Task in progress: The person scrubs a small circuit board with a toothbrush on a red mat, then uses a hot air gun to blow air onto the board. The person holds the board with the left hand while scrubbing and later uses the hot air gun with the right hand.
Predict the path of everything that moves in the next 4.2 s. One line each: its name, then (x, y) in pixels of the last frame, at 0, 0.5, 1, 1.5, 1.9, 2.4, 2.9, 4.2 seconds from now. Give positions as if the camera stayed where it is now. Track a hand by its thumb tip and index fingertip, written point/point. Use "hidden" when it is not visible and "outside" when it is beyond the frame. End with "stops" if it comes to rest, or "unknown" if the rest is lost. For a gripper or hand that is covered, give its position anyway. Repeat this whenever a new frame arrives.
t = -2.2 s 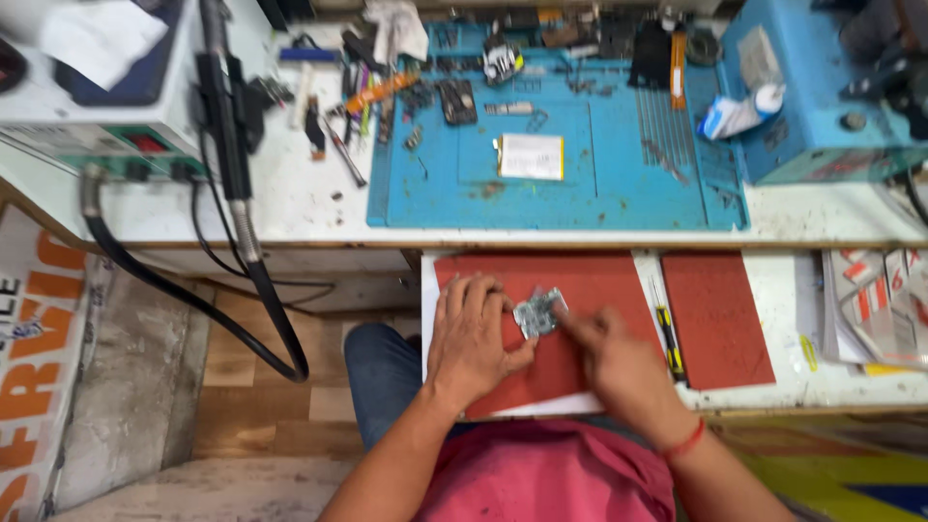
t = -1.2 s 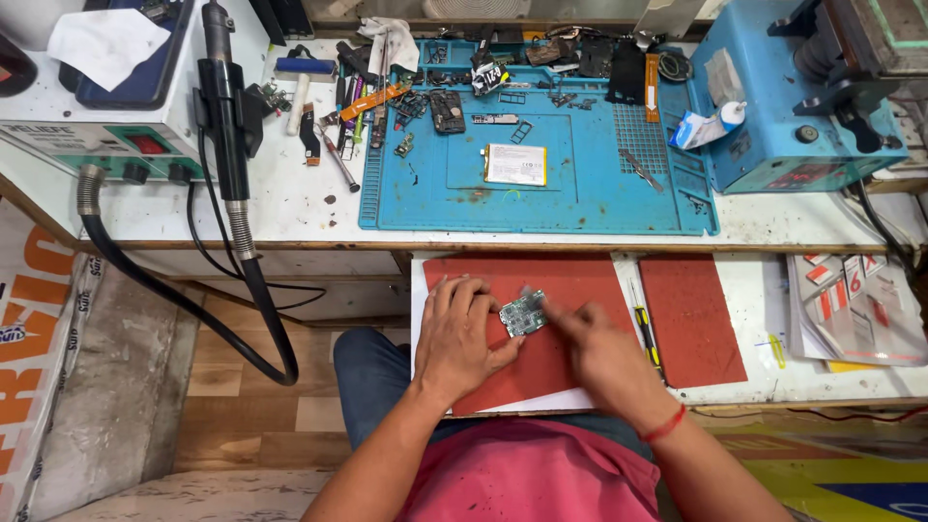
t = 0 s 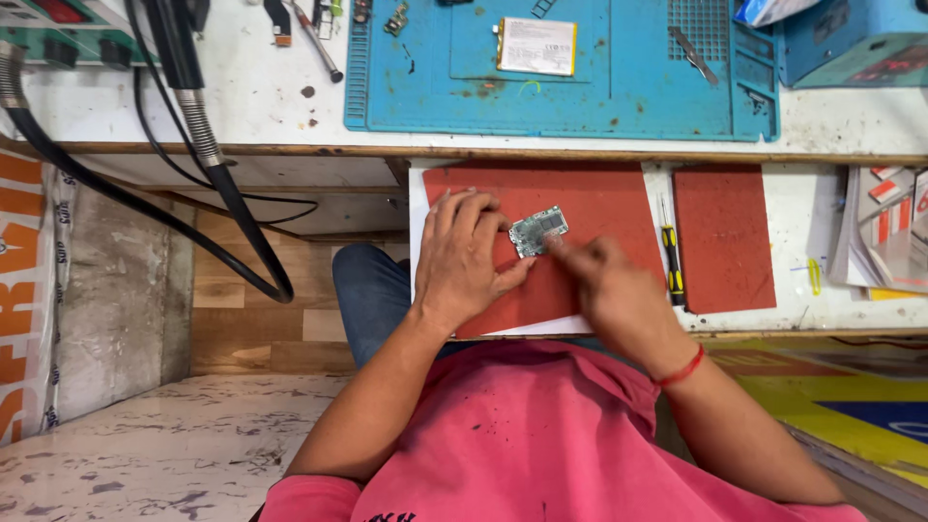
toothbrush: (542, 236) (549, 218) (552, 208) (553, 202) (538, 224) (555, 206) (563, 199) (531, 236)
right hand: (587, 277)/(547, 233) (587, 270)/(558, 228) (592, 266)/(567, 222) (595, 260)/(564, 212) (583, 272)/(548, 225) (592, 262)/(564, 216) (593, 250)/(571, 209) (579, 275)/(540, 234)

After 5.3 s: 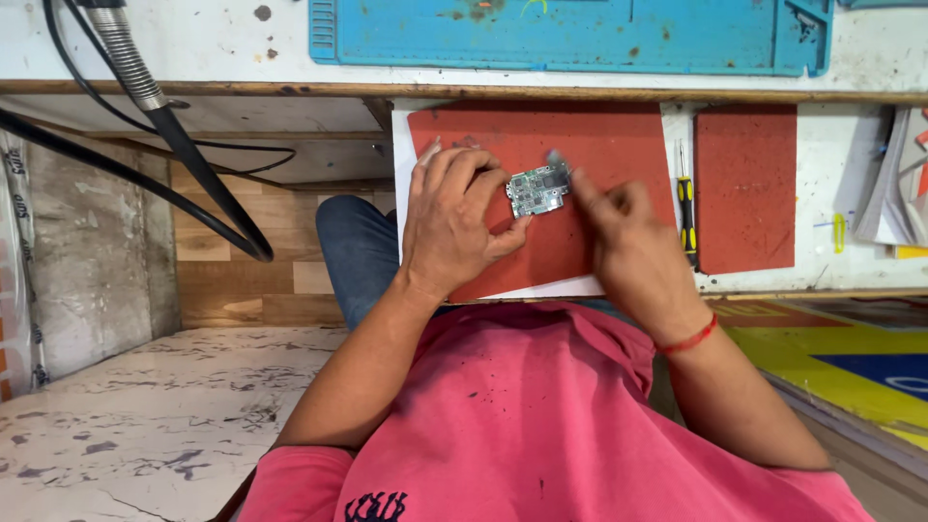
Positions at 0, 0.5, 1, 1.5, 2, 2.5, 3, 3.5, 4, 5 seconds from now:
toothbrush: (561, 165) (545, 193) (543, 206) (534, 206) (529, 211) (536, 212) (545, 200) (555, 190) (560, 166) (550, 186)
right hand: (606, 231)/(576, 182) (594, 238)/(556, 193) (601, 264)/(559, 217) (585, 251)/(548, 207) (581, 254)/(537, 205) (587, 250)/(543, 205) (590, 248)/(554, 204) (596, 243)/(563, 199) (596, 229)/(566, 179) (601, 242)/(564, 191)

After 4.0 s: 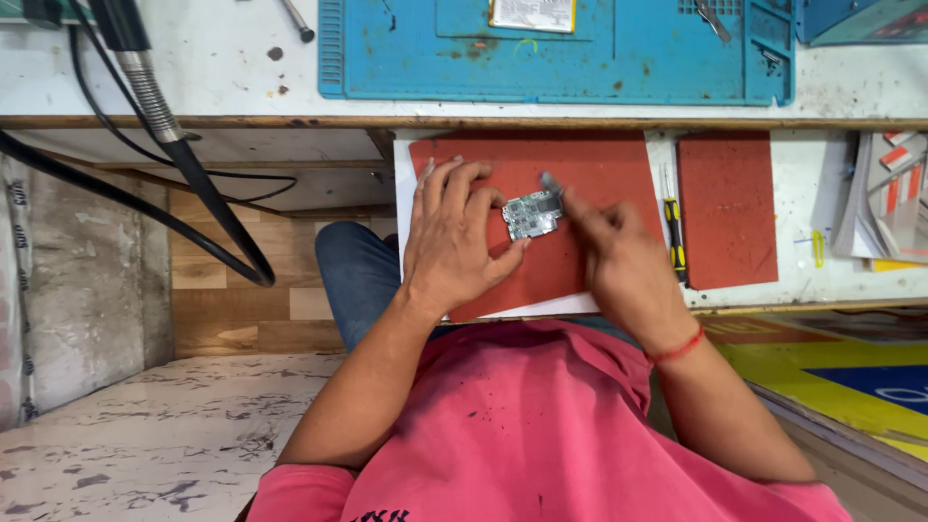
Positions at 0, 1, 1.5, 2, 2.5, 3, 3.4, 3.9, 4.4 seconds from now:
toothbrush: (554, 186) (544, 204) (526, 215) (533, 226) (534, 250) (514, 238) (546, 194) (560, 184) (556, 182)
right hand: (590, 245)/(560, 198) (595, 257)/(557, 209) (575, 265)/(537, 217) (575, 277)/(536, 217) (580, 289)/(542, 246) (570, 277)/(529, 231) (585, 253)/(562, 211) (590, 248)/(564, 206) (592, 249)/(563, 207)

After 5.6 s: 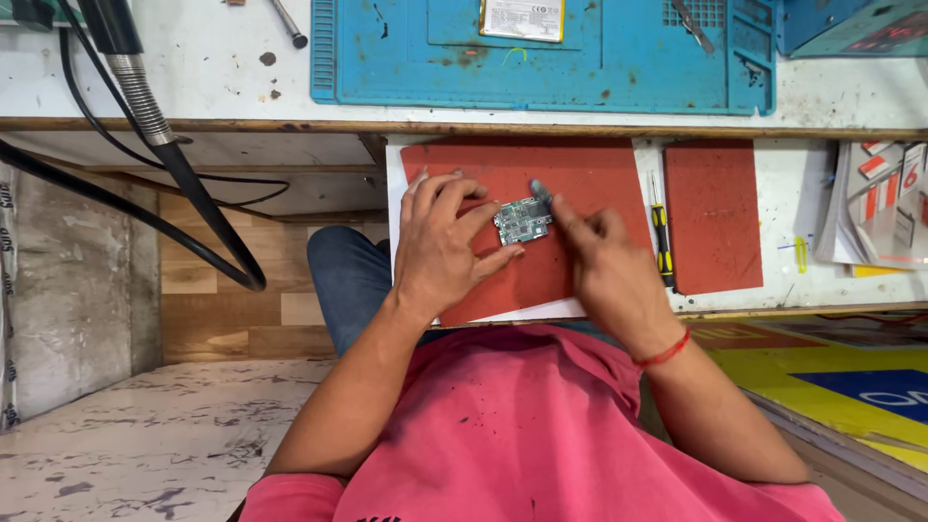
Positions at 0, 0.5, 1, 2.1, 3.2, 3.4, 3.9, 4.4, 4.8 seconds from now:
toothbrush: (545, 194) (541, 200) (530, 220) (548, 213) (520, 231) (515, 232) (519, 235) (531, 237) (534, 231)

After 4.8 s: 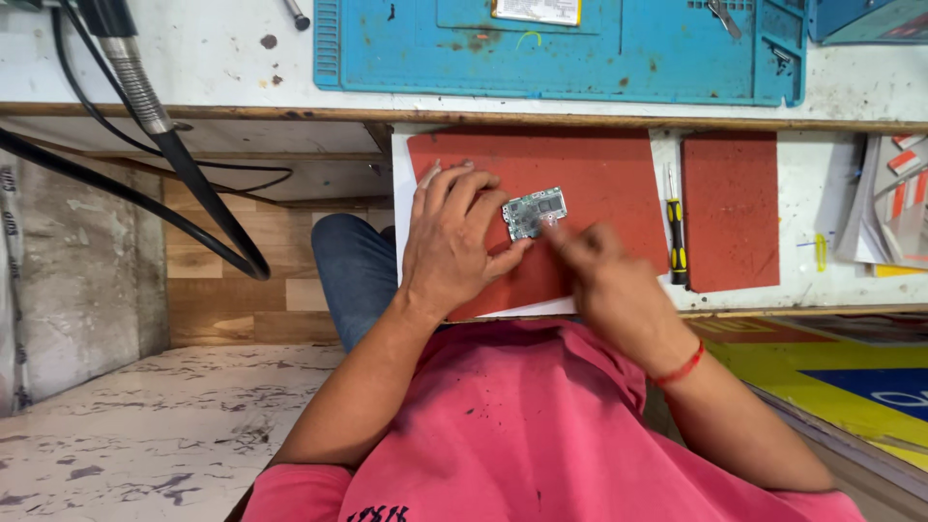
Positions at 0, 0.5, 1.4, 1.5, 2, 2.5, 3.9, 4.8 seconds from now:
toothbrush: (538, 223) (561, 191) (551, 186) (552, 200) (533, 224) (530, 234) (548, 180) (550, 193)
right hand: (585, 257)/(552, 212) (627, 216)/(575, 187) (614, 205)/(553, 176) (627, 222)/(560, 195) (602, 253)/(555, 212) (589, 269)/(552, 218) (584, 252)/(548, 208) (588, 244)/(557, 195)

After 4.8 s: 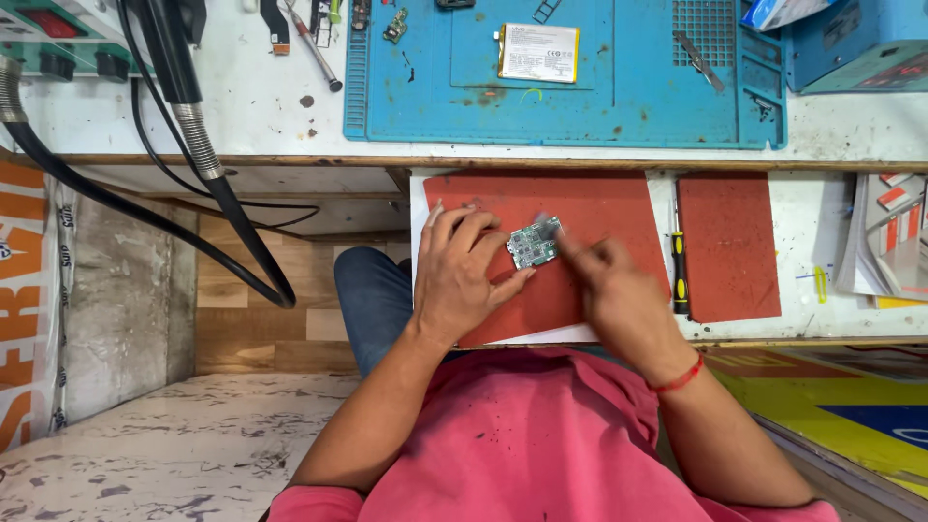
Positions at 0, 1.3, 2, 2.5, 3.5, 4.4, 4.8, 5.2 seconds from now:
toothbrush: (551, 229) (530, 248) (547, 244) (528, 252) (525, 239) (531, 252) (543, 232) (537, 250)
right hand: (588, 278)/(557, 231) (573, 284)/(545, 240) (582, 288)/(555, 244) (575, 286)/(545, 243) (571, 278)/(539, 240) (580, 286)/(547, 243) stops

